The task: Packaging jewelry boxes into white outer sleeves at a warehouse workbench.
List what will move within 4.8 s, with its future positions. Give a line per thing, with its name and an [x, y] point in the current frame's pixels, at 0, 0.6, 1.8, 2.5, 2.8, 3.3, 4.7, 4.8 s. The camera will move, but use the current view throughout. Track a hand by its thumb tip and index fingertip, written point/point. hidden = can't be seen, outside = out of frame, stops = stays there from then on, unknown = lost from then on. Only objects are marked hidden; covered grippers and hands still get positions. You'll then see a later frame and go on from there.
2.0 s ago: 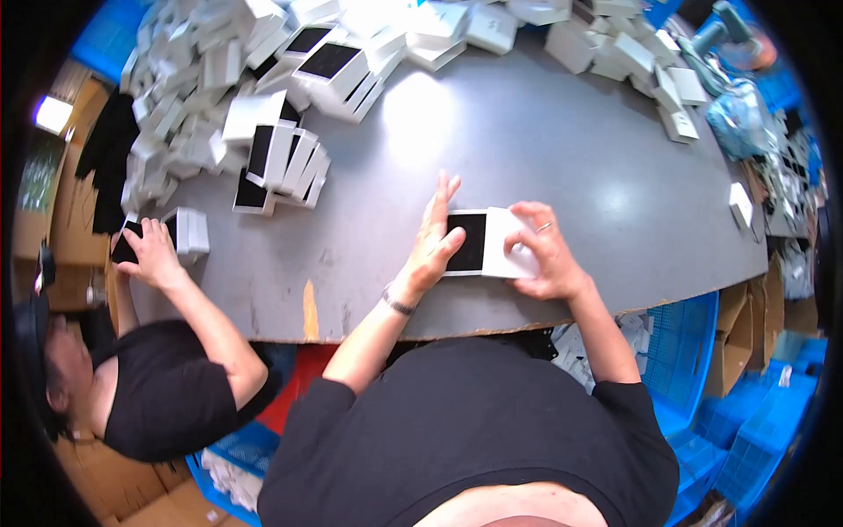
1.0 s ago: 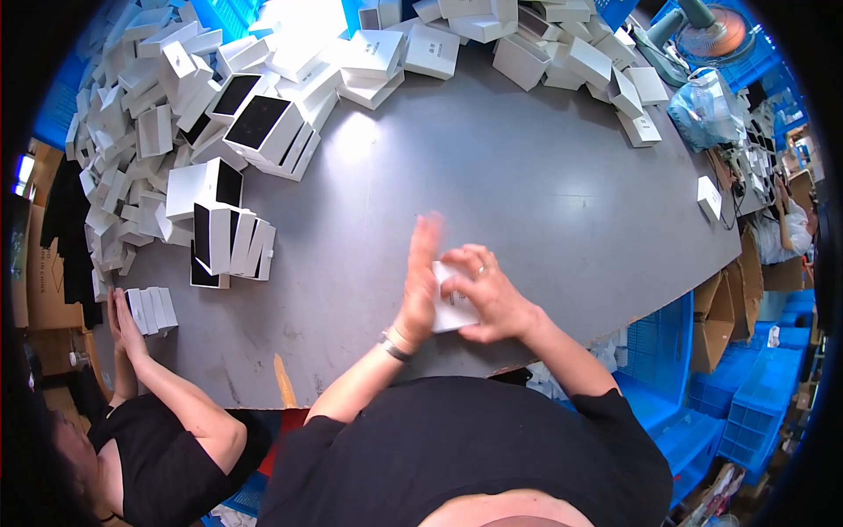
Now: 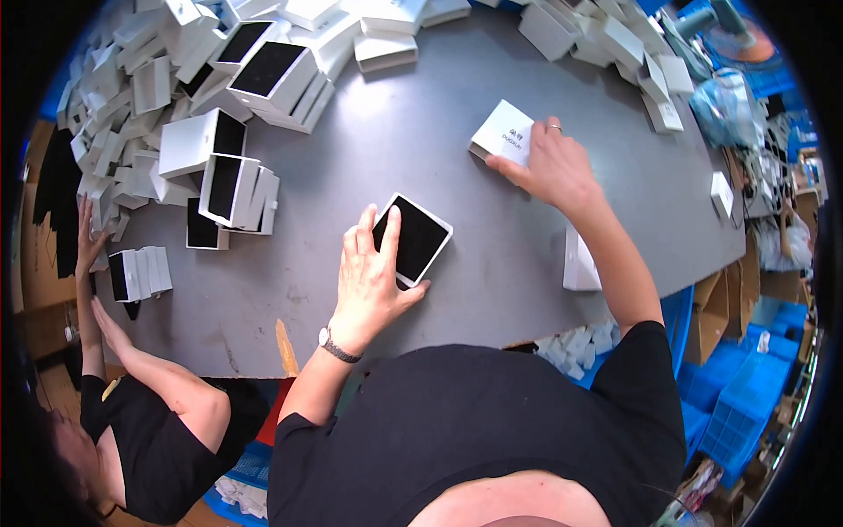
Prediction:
white tray with black insert: [411, 240] [441, 221] hidden hidden hidden hidden hidden hidden
white printed box sleeve: [506, 136] [514, 243] [610, 274] stops
white tray with black insert: [227, 188] [227, 188] [275, 167] [400, 237] [443, 250] [450, 267] hidden hidden
white printed box sleeve: [391, 13] [391, 13] [391, 13] [391, 13] [537, 270] [501, 261] [589, 263] [589, 263]
white tray with black insert: hidden hidden hidden [283, 167] [283, 167] [283, 167] [395, 254] [390, 252]
white printed box sleeve: [386, 50] [386, 50] [386, 50] [386, 50] [386, 50] [386, 50] [484, 191] [495, 204]
left hand: [417, 285]/[395, 209] [433, 254]/[409, 188] [299, 195]/[266, 160] [411, 270]/[377, 219] [416, 273]/[436, 235] [442, 289]/[451, 258] [387, 298]/[391, 239] [392, 297]/[379, 235]
right hand: [487, 172]/[536, 132] [504, 256]/[489, 189] [449, 106]/[431, 74] [486, 167]/[480, 135] [520, 299]/[528, 224] [486, 283]/[493, 217] [487, 214]/[498, 152] [497, 233]/[511, 175]

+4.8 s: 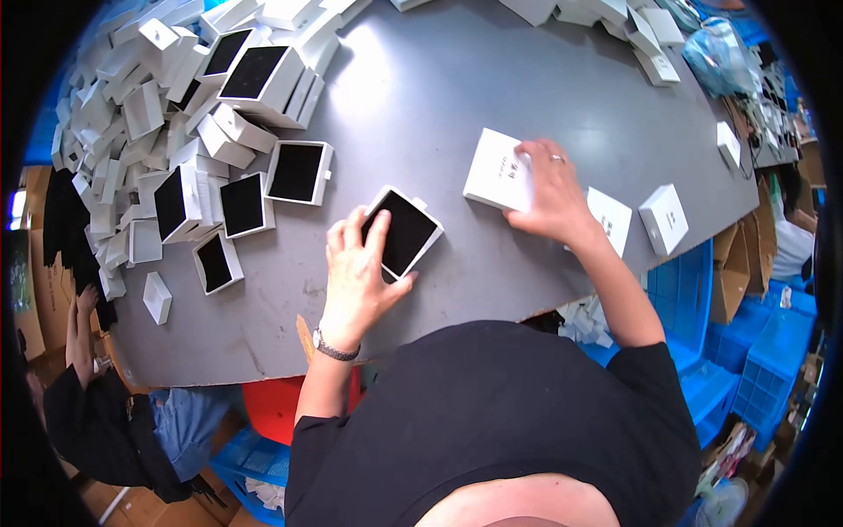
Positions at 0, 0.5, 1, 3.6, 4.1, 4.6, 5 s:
white tray with black insert: [400, 232] [445, 244] [449, 237] hidden hidden hidden hidden
white printed box sleeve: [501, 170] [512, 241] [506, 248] [670, 247] stops
left hand: [409, 278]/[388, 217] [431, 269]/[458, 193] [449, 269]/[446, 197] unknown
right hand: [507, 201]/[512, 141] [517, 260]/[510, 216] [503, 267]/[500, 221] outside outside outside outside

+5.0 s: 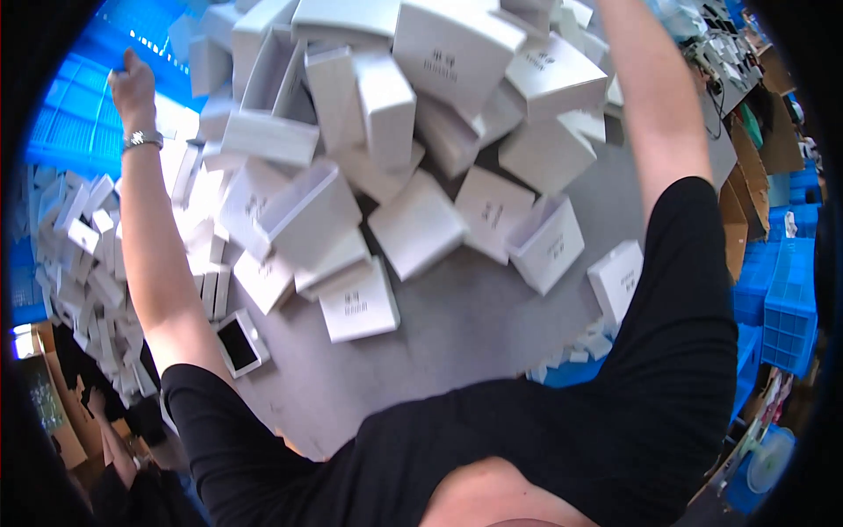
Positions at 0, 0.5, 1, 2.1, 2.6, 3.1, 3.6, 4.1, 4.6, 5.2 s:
white tray with black insert: [240, 344] [240, 344] [257, 361] [361, 412] [363, 407] [364, 405] [370, 406] [369, 424] hidden hidden
white printed box sleeve: [547, 242] [543, 241] [605, 273] [420, 352] [426, 347] [428, 340] [433, 338] [396, 377] [397, 399] [640, 319]
left hand: [127, 53]/[119, 74] [411, 283]/[383, 243] [312, 350]/[286, 341] [374, 411]/[363, 395] [374, 411]/[366, 396] [372, 409]/[365, 394] [373, 410]/[368, 396] [347, 412]/[305, 344] [319, 364]/[311, 307] [236, 311]/[203, 310]
right hand: outside [524, 263]/[544, 209] [582, 302]/[609, 264] [446, 377]/[396, 368] [448, 377]/[398, 370] [446, 378]/[401, 368] [449, 384]/[408, 372] [415, 396]/[385, 385] [405, 393]/[366, 382] [445, 255]/[447, 215]

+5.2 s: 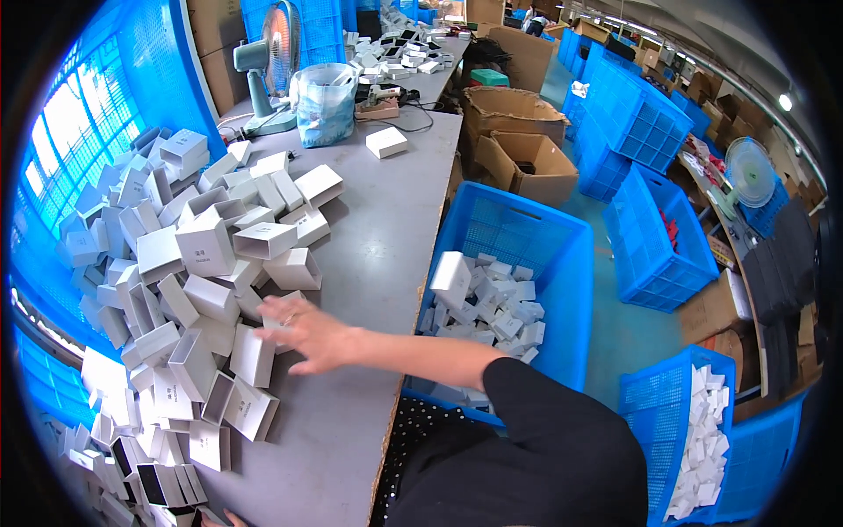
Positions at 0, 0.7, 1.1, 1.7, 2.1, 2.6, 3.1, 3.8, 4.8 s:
white tray with black insert: hidden [289, 479] [296, 469] [304, 464] [310, 458] [311, 448] [317, 453] [313, 453] [307, 458]
white printed box sleeve: [252, 356] [343, 407] [342, 411] [357, 401] [356, 395] [361, 392] [347, 408] [358, 416] [342, 417]
left hand: [226, 508]/[200, 515] [314, 476]/[285, 459] [318, 487]/[276, 458] [333, 477]/[281, 454] [340, 469]/[288, 451] [352, 473]/[300, 456] [350, 463]/[288, 422] [349, 461]/[290, 430] [341, 460]/[281, 439]
right hand: [290, 363]/[260, 334] [379, 432]/[338, 409] [351, 440]/[322, 423] [373, 427]/[330, 401] [370, 421]/[329, 393] [380, 418]/[338, 395] [377, 415]/[323, 401] [396, 420]/[347, 410] [373, 428]/[318, 410]

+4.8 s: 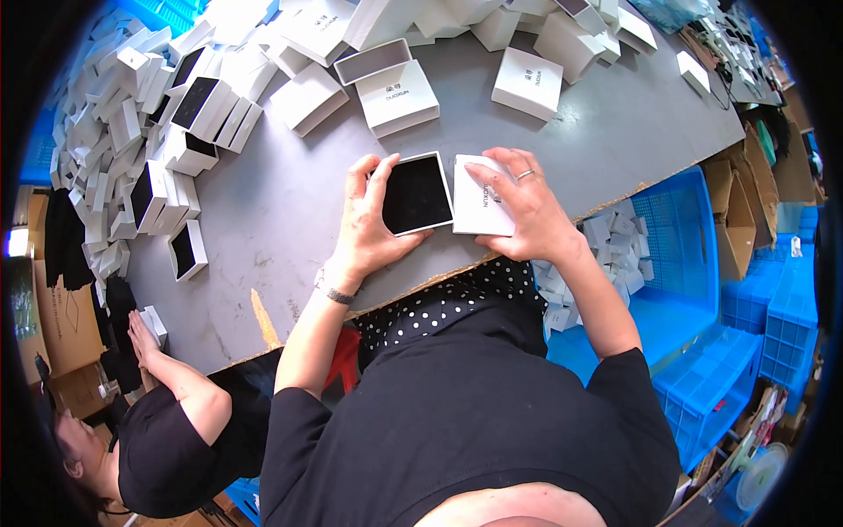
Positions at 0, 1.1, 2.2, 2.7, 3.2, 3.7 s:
white printed box sleeve: [483, 195] [473, 218] hidden hidden hidden hidden
white tray with black insert: [187, 249] [187, 249] [321, 238] [335, 228] [358, 232] [367, 241]
white printed box sleeve: hidden hidden [394, 206] [405, 222] [430, 206] [437, 212]
left hand: [420, 228]/[393, 154] [439, 209]/[394, 151] [354, 278]/[303, 216] [380, 262]/[299, 218] [382, 260]/[346, 206] [373, 269]/[359, 206]
right hand: [487, 233]/[469, 165] [483, 253]/[467, 196] [421, 234]/[405, 182] [419, 254]/[414, 203] [441, 240]/[440, 186] [451, 238]/[437, 198]

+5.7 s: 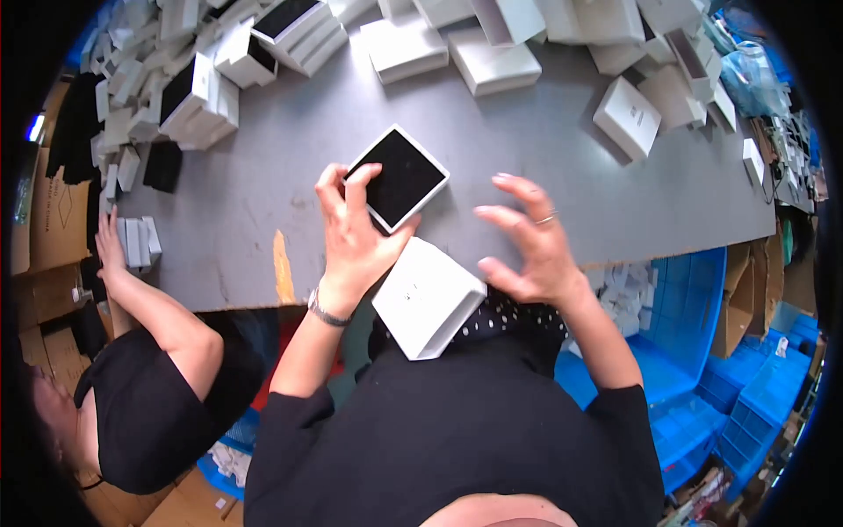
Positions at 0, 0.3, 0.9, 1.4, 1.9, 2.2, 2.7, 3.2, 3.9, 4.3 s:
white tray with black insert: [396, 178] [442, 194] [432, 216] [447, 229] [458, 248] hidden hidden hidden hidden hidden
white printed box sleeve: [427, 298] [455, 343] [538, 236] [523, 243] [514, 241] [501, 230] [692, 272] hidden hidden hidden
white tray with black insert: hidden hidden hidden [190, 135] [190, 135] [190, 135] [193, 119] [465, 199] [462, 224] [485, 233]
white printed box sleeve: [627, 117] [627, 117] [627, 117] [627, 117] [627, 117] [627, 117] [631, 123] [584, 186] [500, 237] [533, 232]
left hand: [406, 211]/[375, 159] [454, 235]/[419, 179] [425, 257]/[403, 187] [431, 272]/[427, 190] [438, 284]/[462, 199] [511, 270]/[476, 158] [221, 125]/[176, 104] [444, 241]/[453, 173] [440, 246]/[454, 181] [467, 264]/[487, 197]
right hand: [505, 228]/[504, 200] [483, 380]/[465, 333] [537, 286]/[545, 252] [524, 274]/[534, 222] [520, 276]/[521, 224] [495, 270]/[489, 210] [612, 153]/[651, 112] [583, 243]/[562, 158] [499, 270]/[497, 187] [530, 260]/[528, 182]

